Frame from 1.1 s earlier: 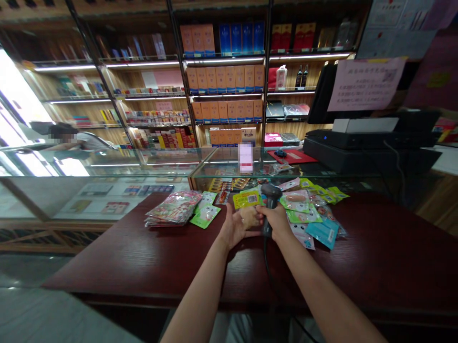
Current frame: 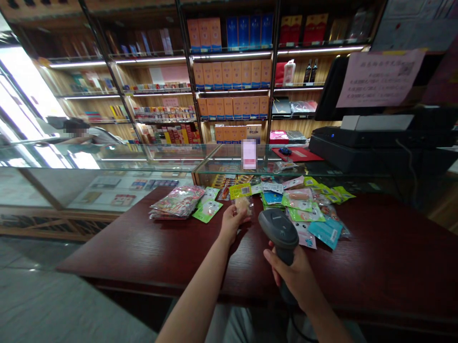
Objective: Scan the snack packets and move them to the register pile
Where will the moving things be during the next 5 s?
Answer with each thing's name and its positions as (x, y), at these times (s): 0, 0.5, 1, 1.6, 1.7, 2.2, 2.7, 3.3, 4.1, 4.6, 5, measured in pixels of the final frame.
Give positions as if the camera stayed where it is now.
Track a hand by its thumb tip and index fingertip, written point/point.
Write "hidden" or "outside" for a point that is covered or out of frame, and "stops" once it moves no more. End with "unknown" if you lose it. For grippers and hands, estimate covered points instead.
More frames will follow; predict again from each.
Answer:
handheld barcode scanner: (283, 240) (314, 242) (323, 242) (324, 240) (325, 240) (325, 241) (321, 245) (321, 244) (290, 239) (287, 231) (292, 232)
yellow-topped snack packet: (241, 198) (259, 194) (299, 177) (312, 174) (313, 174) (310, 176) (303, 180) stops
small clear packet with orange snack: (224, 193) (224, 193) (224, 193) (224, 193) (224, 193) (224, 193) (225, 189) (227, 183) (252, 198) (256, 198) (256, 198)
left hand: (248, 210)/(244, 208) (255, 207)/(254, 202) (286, 187)/(291, 183) (300, 183)/(301, 182) (300, 184)/(302, 185) (289, 189)/(293, 184) (232, 191)/(230, 190) (224, 186)/(221, 186) (251, 201)/(255, 199) (258, 207)/(260, 200) (259, 207)/(260, 200)
right hand: (263, 248)/(269, 251) (304, 242)/(302, 242) (314, 242)/(309, 239) (317, 237)/(309, 236) (317, 237)/(311, 238) (317, 240)/(311, 238) (313, 244)/(311, 245) (312, 243)/(309, 243) (275, 242)/(276, 240) (270, 232)/(274, 235) (276, 234)/(278, 236)

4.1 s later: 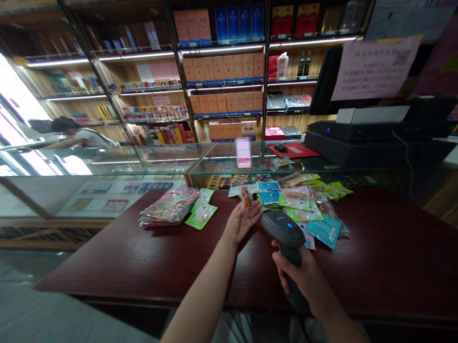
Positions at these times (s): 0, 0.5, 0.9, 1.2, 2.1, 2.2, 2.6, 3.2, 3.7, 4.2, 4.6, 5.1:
handheld barcode scanner: (288, 245) (285, 237) (290, 238) (295, 241) (296, 245) (296, 245) (290, 248) (291, 249) (297, 255) (307, 266) (295, 251) (292, 248)
small clear packet with orange snack: (247, 200) (251, 200) (252, 200) (253, 201) (258, 214) (258, 216) stops
left hand: (246, 203)/(250, 201) (254, 210)/(255, 201) (254, 210)/(256, 202) (255, 211)/(257, 202) (258, 209)/(253, 204) stops
right hand: (272, 250)/(273, 245) (266, 240)/(271, 241) (272, 241)/(275, 241) (277, 245)/(280, 246) (280, 248)/(282, 248) (280, 248)/(281, 248) (273, 252)/(275, 248) (275, 253)/(279, 255) (279, 260)/(283, 260) (288, 270)/(289, 267) (276, 256)/(280, 257) (275, 250)/(278, 249)

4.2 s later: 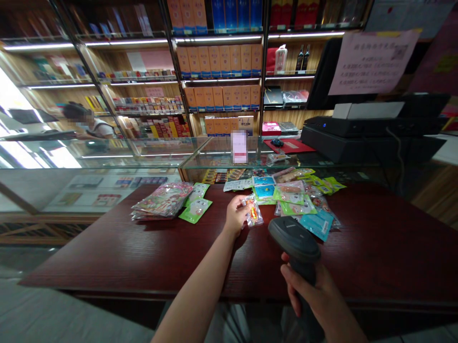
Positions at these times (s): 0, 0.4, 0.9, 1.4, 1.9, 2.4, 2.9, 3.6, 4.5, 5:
handheld barcode scanner: (299, 258) (287, 244) (284, 241) (329, 242) (332, 239) (332, 238) (330, 247) (309, 252) (287, 252) (290, 255)
small clear packet with orange snack: (253, 212) (253, 211) (251, 212) (244, 208) (298, 178) (294, 183) (291, 186) stops
green snack packet: (195, 210) (195, 210) (195, 210) (195, 210) (195, 210) (195, 210) (195, 210) (197, 208) (244, 195) (246, 195)
left hand: (254, 205)/(250, 201) (253, 206)/(250, 200) (254, 204)/(249, 199) (248, 197)/(246, 195) (299, 182)/(307, 178) (297, 195)/(304, 184) (253, 197)/(257, 190) (201, 214)/(203, 219) (240, 199)/(243, 199) (242, 199)/(243, 199)
right hand: (280, 262)/(281, 259) (269, 248)/(273, 249) (268, 243)/(271, 242) (324, 237)/(315, 236) (327, 232)/(317, 234) (327, 232)/(317, 234) (323, 242)/(316, 240) (301, 250)/(295, 248) (270, 258)/(274, 260) (274, 259)/(277, 263)

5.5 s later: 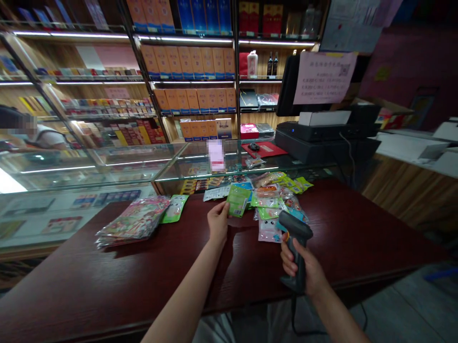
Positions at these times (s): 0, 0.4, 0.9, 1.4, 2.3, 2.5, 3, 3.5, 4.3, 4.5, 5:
handheld barcode scanner: (296, 243) (299, 241) (299, 240) (299, 241) (301, 247) (301, 246) (259, 254) (252, 256) (277, 250) (274, 249) (273, 248)
green snack packet: (238, 200) (263, 178) (271, 176) (241, 185) (242, 191) stops
green snack packet: (175, 208) (175, 208) (175, 208) (175, 208) (176, 207) (175, 206) (215, 209) (216, 211) (211, 196) (219, 192) (221, 192)
left hand: (230, 204)/(230, 201) (254, 184)/(257, 181) (267, 181)/(270, 184) (235, 189)/(239, 187) (182, 216)/(180, 217) (178, 215)/(181, 219) (212, 211)/(211, 214) (212, 213)/(212, 214) (210, 204)/(210, 204) (207, 196)/(212, 194) (216, 198)/(219, 194)
right hand: (293, 239)/(285, 239) (299, 238)/(288, 238) (298, 238)/(289, 237) (298, 239)/(288, 237) (299, 245)/(293, 244) (298, 244)/(292, 243) (245, 263)/(248, 255) (235, 261)/(242, 264) (273, 248)/(265, 249) stops

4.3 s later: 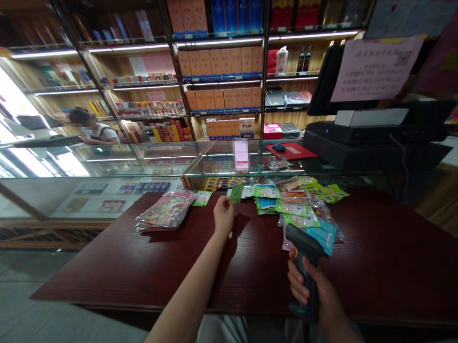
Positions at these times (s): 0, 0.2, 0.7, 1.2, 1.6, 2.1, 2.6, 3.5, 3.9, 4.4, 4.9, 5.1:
handheld barcode scanner: (306, 262) (303, 260) (303, 259) (301, 259) (302, 258) (302, 261) (302, 263) (270, 264) (276, 264) (303, 257) stops
green snack packet: (236, 194) (243, 190) (245, 190) (249, 189) (251, 188) (248, 192) (248, 192) (248, 192) (248, 192) (248, 192) hidden hidden
green snack packet: (202, 198) (202, 198) (202, 198) (202, 198) (202, 198) (202, 198) (215, 206) (236, 208) (237, 208) (235, 206) (268, 189) (271, 190)
left hand: (234, 202)/(234, 202) (231, 194)/(236, 192) (238, 196)/(241, 192) (251, 195)/(251, 190) (254, 197)/(255, 188) (220, 201)/(215, 191) (217, 210)/(211, 210) (228, 207)/(231, 214) (229, 207)/(233, 213) (227, 206)/(229, 208) (257, 192)/(265, 187) (265, 193)/(272, 189)
right hand: (302, 258)/(292, 258) (302, 259)/(292, 258) (301, 259)/(291, 258) (299, 256)/(289, 256) (299, 255)/(290, 255) (299, 258)/(291, 259) (299, 260)/(290, 259) (255, 272)/(261, 270) (259, 267)/(264, 268) (298, 256)/(293, 256) stops

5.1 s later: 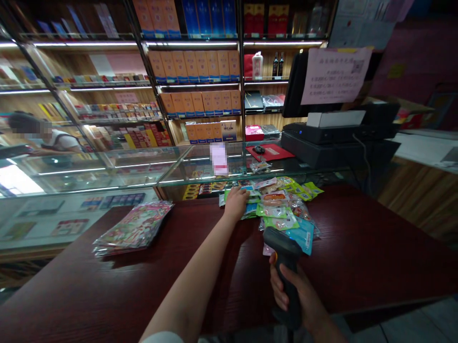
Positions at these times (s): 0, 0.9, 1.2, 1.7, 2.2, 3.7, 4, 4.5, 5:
handheld barcode scanner: (285, 265) (289, 273) (291, 275) (291, 273) (290, 272) (279, 270) (295, 267) (299, 271) (305, 272)
large pink packet: (135, 227) (135, 227) (135, 227) (151, 225) (189, 206) (210, 215) (210, 217) (209, 208) (230, 208)
left hand: (246, 199)/(253, 194) (208, 224)/(212, 215) (163, 230)/(156, 222) (155, 238)/(161, 235) (177, 222)/(182, 218) (199, 227)/(201, 224) (199, 228)/(200, 224) (205, 224)/(201, 214) (214, 231)/(224, 215)
right hand: (280, 265)/(274, 264) (282, 273)/(277, 271) (283, 275)/(280, 275) (284, 274)/(277, 272) (283, 272)/(277, 271) (269, 269)/(268, 268) (289, 265)/(283, 266) (293, 268)/(292, 275) (299, 267)/(299, 281)

